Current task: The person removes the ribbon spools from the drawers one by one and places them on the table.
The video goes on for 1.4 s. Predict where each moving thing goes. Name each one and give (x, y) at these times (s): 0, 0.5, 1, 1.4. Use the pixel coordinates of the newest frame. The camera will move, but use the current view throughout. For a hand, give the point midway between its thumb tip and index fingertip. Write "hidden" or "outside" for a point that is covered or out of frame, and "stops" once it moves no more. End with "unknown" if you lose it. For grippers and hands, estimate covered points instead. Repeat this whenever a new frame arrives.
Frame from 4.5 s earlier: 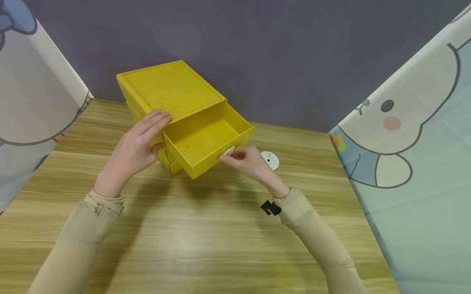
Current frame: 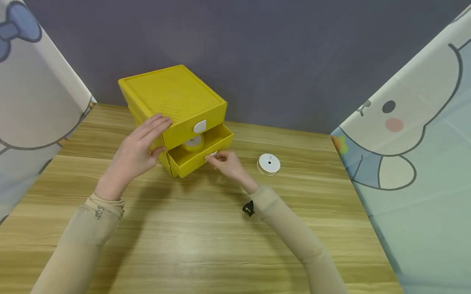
spool of bright yellow ribbon: hidden (196, 146) (201, 151) (204, 155)

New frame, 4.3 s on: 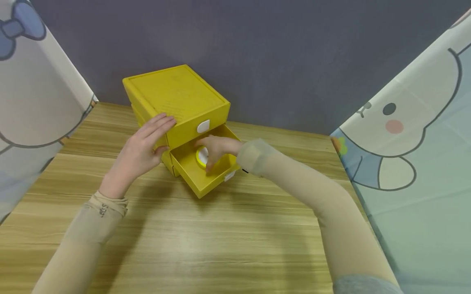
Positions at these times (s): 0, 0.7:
right hand: (196, 159) (205, 153)

